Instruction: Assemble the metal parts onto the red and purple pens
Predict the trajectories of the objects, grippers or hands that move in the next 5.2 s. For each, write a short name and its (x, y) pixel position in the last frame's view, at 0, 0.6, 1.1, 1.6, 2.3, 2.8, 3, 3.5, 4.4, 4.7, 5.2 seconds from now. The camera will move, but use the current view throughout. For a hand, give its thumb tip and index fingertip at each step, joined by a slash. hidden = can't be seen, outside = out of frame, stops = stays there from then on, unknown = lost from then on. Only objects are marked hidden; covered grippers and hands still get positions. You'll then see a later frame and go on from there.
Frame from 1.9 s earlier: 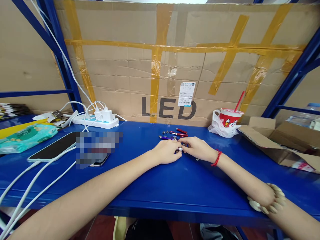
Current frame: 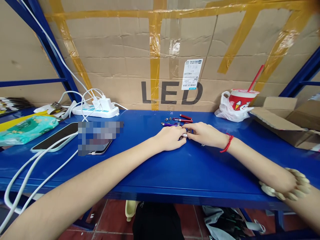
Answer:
dark purple pen: (181, 137) (181, 138) (181, 136) (178, 132) (178, 132) (176, 130) (176, 130) (176, 130) (176, 130) (176, 131) (178, 133)
small silver metal pen cap: (185, 135) (185, 135) (185, 134) (180, 129) (180, 129) (179, 127) (179, 127) (178, 127) (178, 128) (180, 130) (180, 132)
left hand: (185, 137)/(183, 138) (185, 137)/(183, 138) (185, 136)/(185, 137) (179, 131)/(179, 133) (179, 131)/(178, 134) (179, 129)/(178, 132) (180, 128)/(182, 129) (179, 128)/(179, 131) (180, 129)/(180, 131) (181, 132)/(178, 137) (180, 133)/(177, 137)
right hand: (186, 133)/(181, 132) (186, 134)/(184, 134) (188, 132)/(186, 137) (185, 122)/(180, 124) (189, 118)/(180, 118) (183, 123)/(177, 117) (182, 125)/(177, 123) (181, 125)/(178, 122) (181, 127)/(176, 126) (181, 129)/(183, 132) (180, 132)/(185, 137)

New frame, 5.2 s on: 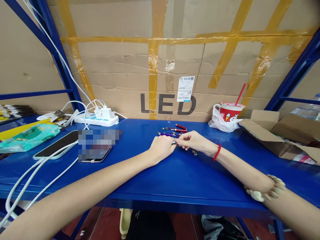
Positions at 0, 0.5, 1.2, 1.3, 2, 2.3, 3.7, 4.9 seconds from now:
dark purple pen: (173, 143) (173, 136) (170, 137) (169, 137) (169, 136) (168, 135) hidden hidden
small silver metal pen cap: (175, 142) (177, 134) (179, 135) (178, 141) (182, 161) hidden hidden hidden
left hand: (175, 143)/(172, 146) (180, 137)/(180, 137) (178, 136)/(176, 142) (178, 136)/(175, 144) (171, 129)/(167, 141) (170, 128)/(167, 140) (176, 137)/(174, 149) (177, 141)/(175, 150)
right hand: (174, 142)/(179, 146) (178, 132)/(178, 136) (180, 137)/(178, 136) (179, 138)/(178, 137) (178, 146)/(175, 144) (178, 161)/(172, 155) (178, 129)/(178, 136) (190, 132)/(190, 129)

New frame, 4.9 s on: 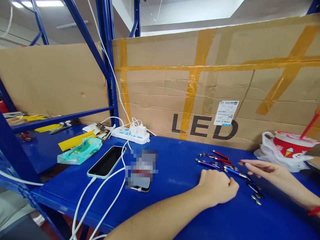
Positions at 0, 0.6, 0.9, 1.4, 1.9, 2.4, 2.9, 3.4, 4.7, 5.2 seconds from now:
dark purple pen: hidden hidden (225, 172) (230, 175) (229, 174) (228, 174) (227, 173) (229, 171) (228, 169) (233, 176)
left hand: (233, 180)/(226, 188) (227, 170)/(224, 186) (227, 164)/(222, 179) (232, 165)/(225, 183) (219, 164)/(219, 182) (229, 171)/(226, 177) (230, 176)/(231, 179) (233, 175)/(238, 174) (231, 172)/(235, 172) (237, 180)/(241, 180)
right hand: (245, 168)/(241, 162) (242, 166)/(233, 162) (241, 173)/(228, 169) (241, 180)/(231, 176) (229, 179)/(224, 179) (231, 176)/(230, 181) (237, 173)/(230, 179) (239, 173)/(237, 183) (243, 176)/(239, 170) (244, 180)/(242, 178)

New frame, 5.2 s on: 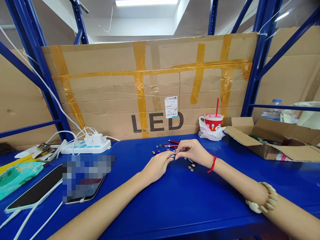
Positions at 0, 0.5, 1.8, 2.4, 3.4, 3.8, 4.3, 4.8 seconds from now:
dark purple pen: (171, 156) (172, 157) (166, 150) (168, 152) (169, 155) (168, 153) (167, 155) (168, 157)
small silver metal pen cap: (174, 156) (175, 156) (169, 148) (171, 150) (171, 154) (170, 153) (169, 153) (170, 156)
left hand: (173, 158)/(177, 158) (173, 159)/(179, 155) (169, 150)/(173, 149) (171, 152)/(174, 152) (172, 157)/(175, 154) (170, 155)/(172, 153) (171, 156)/(173, 154) (173, 158)/(173, 158)
right hand: (174, 157)/(177, 156) (174, 158)/(178, 157) (173, 148)/(172, 144) (173, 150)/(171, 149) (172, 152)/(175, 158) stops

